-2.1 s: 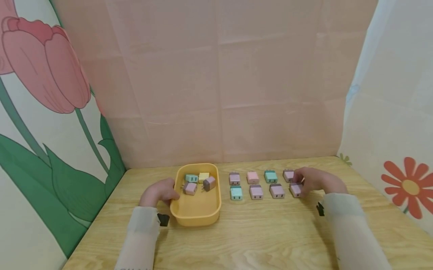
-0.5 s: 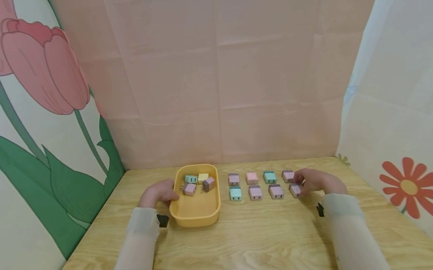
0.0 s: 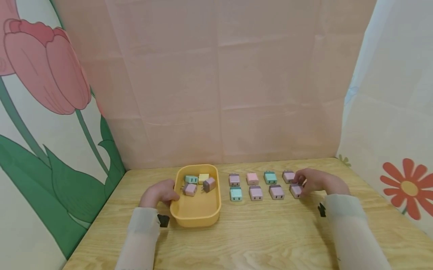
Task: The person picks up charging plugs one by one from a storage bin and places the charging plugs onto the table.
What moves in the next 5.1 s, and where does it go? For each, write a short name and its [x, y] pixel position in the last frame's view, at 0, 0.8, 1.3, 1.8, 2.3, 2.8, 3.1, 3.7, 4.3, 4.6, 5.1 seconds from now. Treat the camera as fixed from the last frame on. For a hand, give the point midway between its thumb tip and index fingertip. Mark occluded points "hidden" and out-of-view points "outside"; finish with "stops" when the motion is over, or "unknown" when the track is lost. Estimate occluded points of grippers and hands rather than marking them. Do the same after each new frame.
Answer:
purple charging plug: [209, 184] [209, 184] [209, 184] [209, 184] [209, 184] [206, 184] [205, 186] [206, 189] [202, 196] stops
right hand: [308, 189] [306, 178] [289, 170] [255, 172] [217, 177] [214, 188] [214, 188] [216, 188] [211, 196] stops

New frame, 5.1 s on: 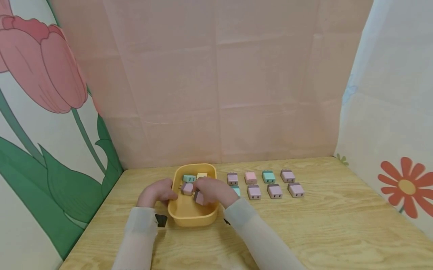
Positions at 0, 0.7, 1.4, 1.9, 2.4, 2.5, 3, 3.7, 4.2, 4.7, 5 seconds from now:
purple charging plug: [200, 198] [196, 200] [197, 202] [197, 202] [198, 200] [198, 199] [200, 195] [207, 188] [219, 184] [225, 185] [231, 187]
right hand: [210, 198] [206, 201] [206, 201] [207, 202] [207, 200] [207, 199] [208, 196] [217, 190] [231, 186] [237, 187] [242, 189]

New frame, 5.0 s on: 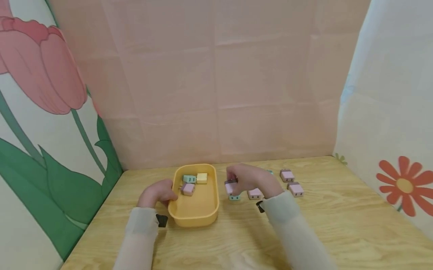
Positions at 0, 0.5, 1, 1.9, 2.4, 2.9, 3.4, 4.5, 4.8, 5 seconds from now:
purple charging plug: [231, 187] [236, 198] [240, 196] [236, 208] [236, 211] stops
right hand: [242, 189] [247, 200] [250, 198] [249, 208] stops

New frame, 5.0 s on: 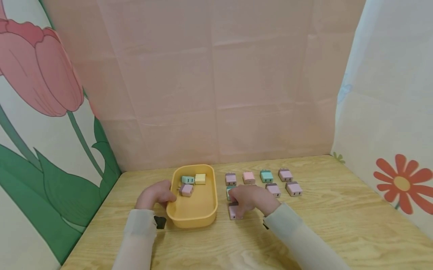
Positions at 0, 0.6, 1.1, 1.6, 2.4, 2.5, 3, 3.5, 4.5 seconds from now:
purple charging plug: [186, 190] [186, 190] [186, 190] [186, 190] [186, 190] [186, 190] [187, 191] [186, 191] [189, 204]
right hand: [247, 211] [246, 204] [241, 195] [234, 193] [209, 190] [206, 192] [200, 194] [198, 193] [196, 204]

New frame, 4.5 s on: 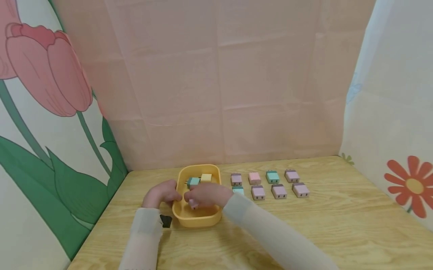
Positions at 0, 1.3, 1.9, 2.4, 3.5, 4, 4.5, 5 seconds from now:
purple charging plug: [194, 203] [198, 207] [200, 205] [208, 200] [222, 191] [244, 196] [255, 200] [264, 199]
right hand: [201, 204] [206, 209] [210, 208] [215, 204] [231, 194] [253, 198] [265, 203] [275, 201]

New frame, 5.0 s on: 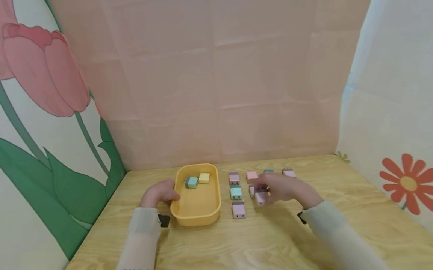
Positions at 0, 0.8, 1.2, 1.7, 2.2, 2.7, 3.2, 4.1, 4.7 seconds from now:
purple charging plug: [261, 197] [261, 205] [260, 208] stops
right hand: [271, 200] [271, 205] [271, 208] [273, 208] [271, 208] [271, 207] [270, 207] [263, 197] [259, 190]

